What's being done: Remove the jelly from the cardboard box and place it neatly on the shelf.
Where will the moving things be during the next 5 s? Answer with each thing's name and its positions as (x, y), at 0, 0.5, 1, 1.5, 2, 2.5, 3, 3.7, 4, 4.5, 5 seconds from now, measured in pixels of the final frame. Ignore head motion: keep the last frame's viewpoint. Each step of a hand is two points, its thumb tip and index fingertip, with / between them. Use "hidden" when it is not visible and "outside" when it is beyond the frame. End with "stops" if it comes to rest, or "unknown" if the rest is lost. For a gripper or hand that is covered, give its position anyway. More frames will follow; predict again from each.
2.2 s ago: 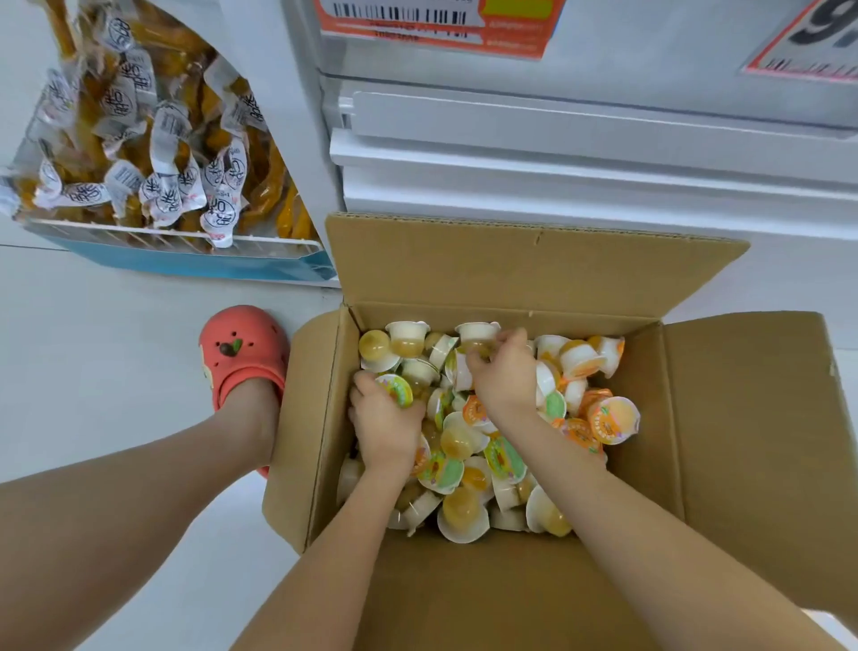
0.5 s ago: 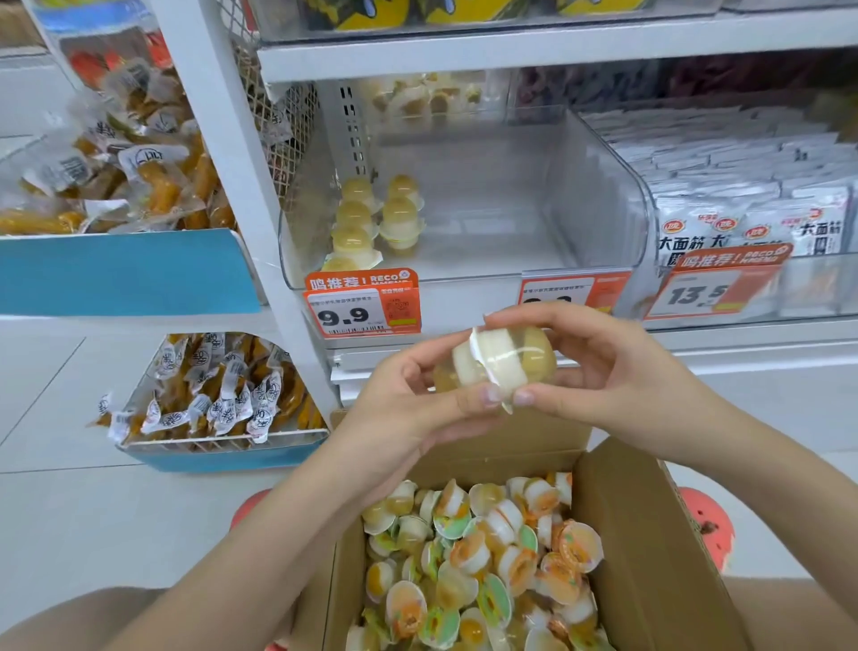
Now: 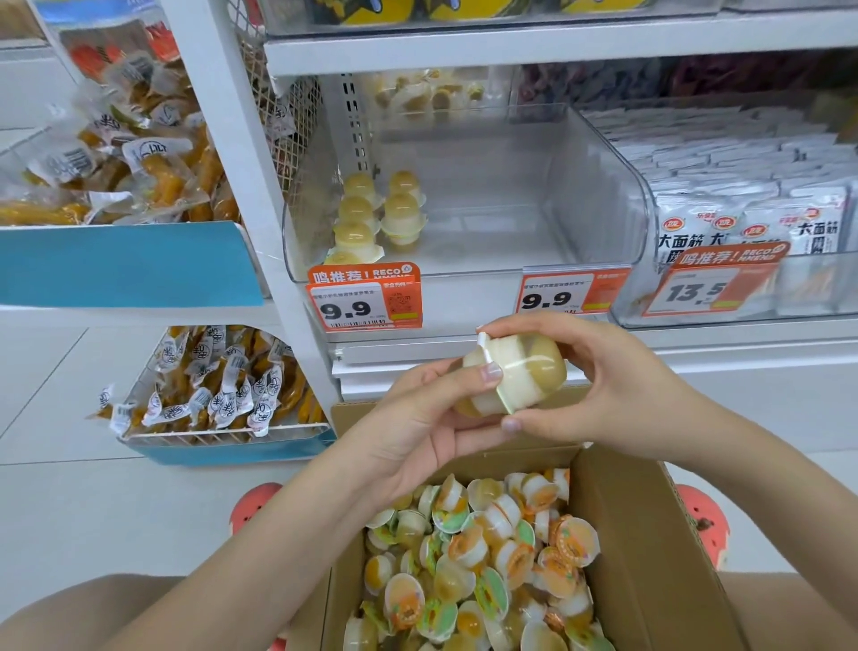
green-lidded yellow jelly cup: (480, 383) (418, 213) hidden hidden hidden hidden hidden hidden hidden hidden hidden
green-lidded yellow jelly cup: (532, 365) (440, 190) (406, 240) stops
green-lidded yellow jelly cup: hidden hidden hidden hidden hidden hidden hidden (408, 543) (387, 541) (382, 531) (374, 541)
yellow and white jelly cup: (397, 490) (397, 490) (397, 490) (397, 490) (397, 490) (397, 490) (397, 490) (397, 490) (394, 488) (416, 493) (486, 494)
left hand: (520, 387)/(526, 367) (386, 324)/(377, 303) (374, 319)/(370, 300) (376, 317)/(368, 295) (405, 424)/(412, 409) (401, 616)/(400, 566) (412, 587)/(411, 551) (423, 565)/(404, 534) (408, 554)/(379, 533) (402, 543)/(375, 522) (396, 554)/(368, 529)
right hand: (502, 420)/(478, 334) (415, 231)/(444, 198) (400, 271)/(405, 236) (397, 269)/(402, 219) (498, 371)/(496, 353) (479, 574)/(457, 529) (432, 552)/(449, 507) (418, 497)/(411, 473) (424, 527)/(395, 500) (421, 497)/(408, 475) (469, 493)/(483, 485)

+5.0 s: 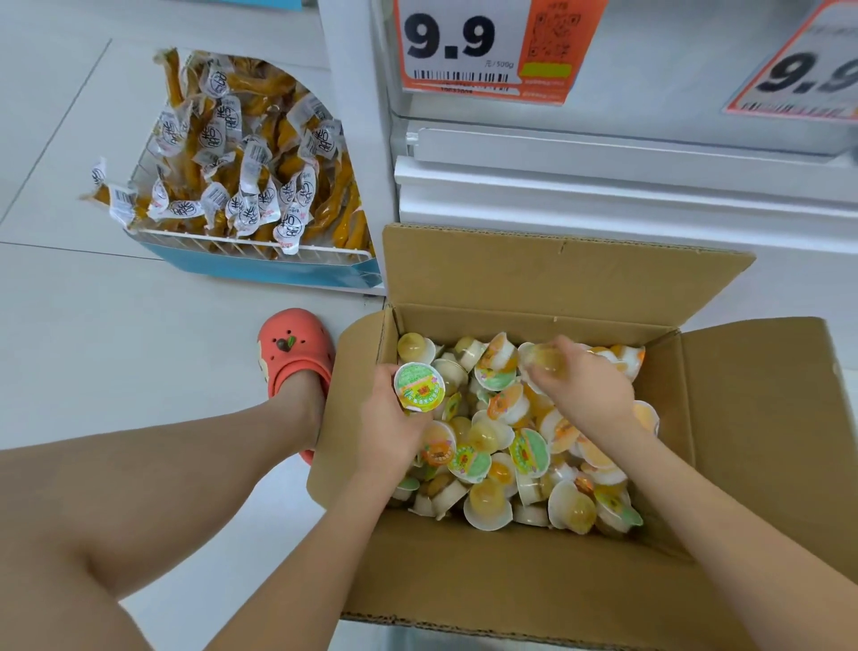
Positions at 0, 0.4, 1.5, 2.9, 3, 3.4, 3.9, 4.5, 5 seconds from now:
green-lidded yellow jelly cup: (418, 388) (420, 386) (699, 147) hidden hidden hidden hidden hidden hidden
green-lidded yellow jelly cup: (468, 353) (497, 339) outside outside outside outside outside outside outside
left hand: (441, 405)/(413, 375) (439, 399)/(414, 373) (807, 239)/(813, 158) (485, 68)/(471, 41) (487, 52)/(473, 37) (493, 43)/(475, 21) (497, 75)/(473, 32) (511, 227)/(505, 171) (457, 382)/(451, 371)
right hand: (532, 357)/(547, 351) (472, 362)/(451, 335) (790, 258)/(784, 93) (581, 20)/outside (568, 19)/outside (534, 22)/outside (532, 25)/outside (712, 68)/outside (513, 383)/(510, 340)

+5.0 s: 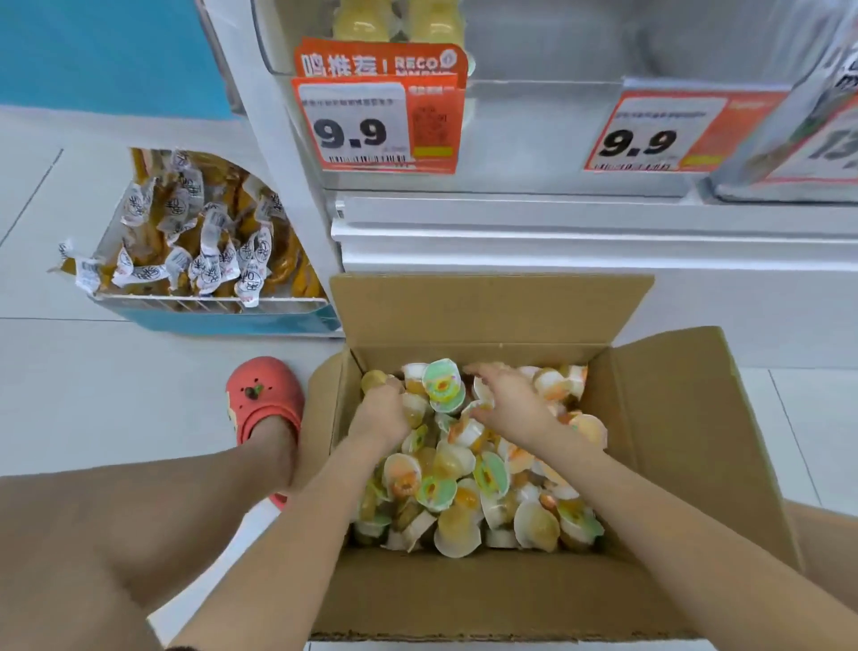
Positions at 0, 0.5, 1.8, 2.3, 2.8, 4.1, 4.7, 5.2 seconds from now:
green-lidded yellow jelly cup: hidden hidden (450, 337) (489, 232) (497, 257) hidden hidden hidden
green-lidded yellow jelly cup: (442, 378) (434, 374) (507, 335) (603, 220) (583, 248) outside outside outside
left hand: (415, 413)/(409, 403) (390, 410)/(384, 399) (447, 318)/(458, 327) (497, 186)/(535, 228) (536, 217)/(549, 225) (423, 138)/(409, 115) (419, 113)/(419, 109) (420, 105)/(415, 117)
right hand: (466, 409)/(462, 369) (436, 397)/(443, 367) (482, 366)/(502, 307) (555, 298)/(597, 157) (522, 334)/(515, 177) outside (485, 7)/outside (483, 6)/outside

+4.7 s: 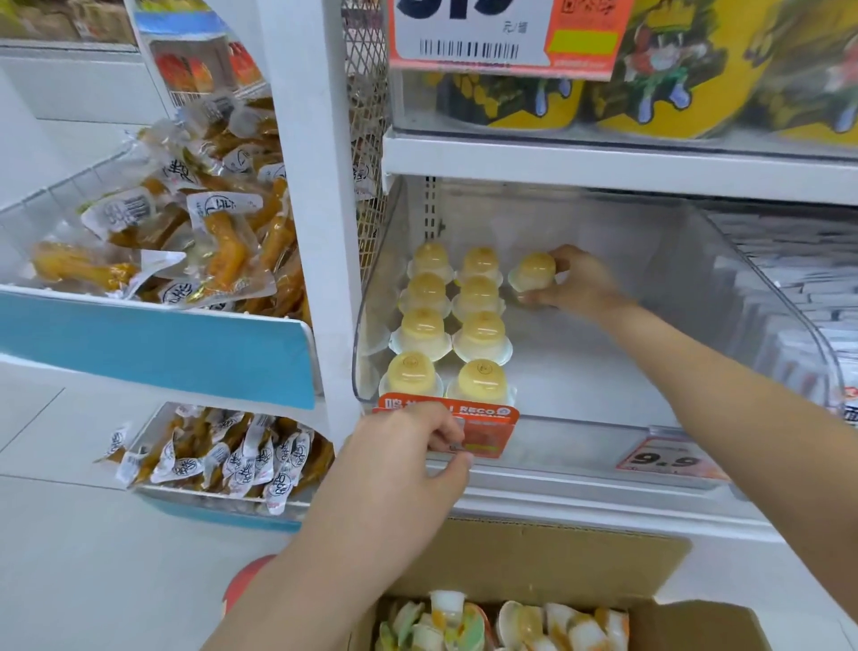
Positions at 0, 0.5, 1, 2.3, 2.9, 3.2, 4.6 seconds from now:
left hand: (474, 443)/(474, 435) (475, 433)/(470, 440) (471, 435)/(469, 436) outside outside outside outside
right hand: (517, 296)/(539, 266) (515, 294)/(535, 263) (514, 294)/(530, 264) outside outside outside outside/(546, 644)

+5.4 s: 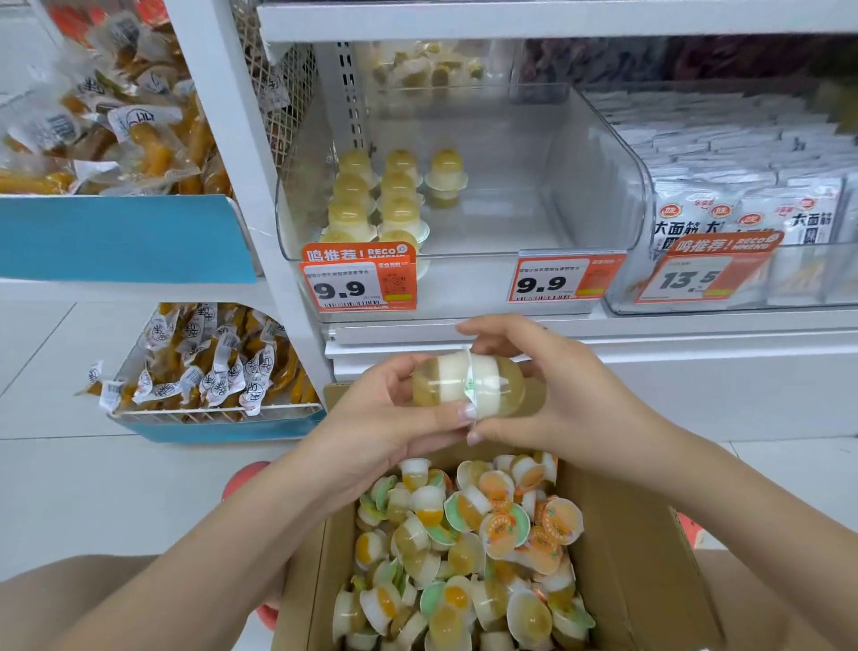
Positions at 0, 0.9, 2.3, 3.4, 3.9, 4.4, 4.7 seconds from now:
green-lidded yellow jelly cup: (440, 383) (469, 204) hidden (446, 221) stops
green-lidded yellow jelly cup: (496, 385) (525, 191) (445, 194) stops
green-lidded yellow jelly cup: hidden hidden hidden hidden (410, 532) (405, 525) (406, 473)
left hand: (473, 420)/(470, 370) (453, 334)/(430, 290) (415, 319)/(395, 281) (404, 531)/(406, 507) (420, 550)/(409, 513) (410, 557)/(398, 511) (408, 510)/(399, 458)
right hand: (457, 441)/(448, 333) (481, 229)/(490, 166) (434, 215)/(452, 188) (494, 516)/(483, 492) (462, 512)/(443, 479) (458, 523)/(448, 488) (454, 450)/(460, 456)

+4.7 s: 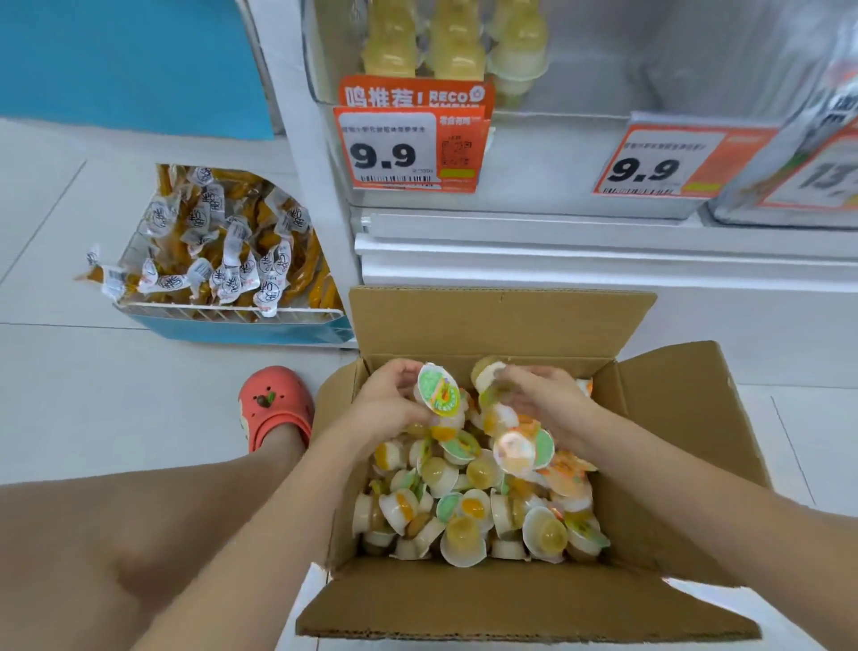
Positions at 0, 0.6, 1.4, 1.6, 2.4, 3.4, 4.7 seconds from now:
green-lidded yellow jelly cup: (437, 389) (495, 294) (497, 276) (501, 278) (569, 103) hidden (510, 129)
green-lidded yellow jelly cup: (491, 377) (568, 256) (566, 264) (559, 269) (646, 80) (520, 104) (514, 99)
left hand: (438, 426)/(430, 373) (503, 356)/(512, 263) (576, 273)/(544, 225) (601, 266)/(562, 235) (564, 214)/(540, 173) (478, 196)/(462, 150) (388, 499)/(407, 470)
right hand: (493, 369)/(496, 377) (632, 218)/(571, 222) (573, 302)/(578, 222) (544, 316)/(579, 218) (602, 116)/(636, 7) (512, 122)/(527, 59) (480, 464)/(455, 431)

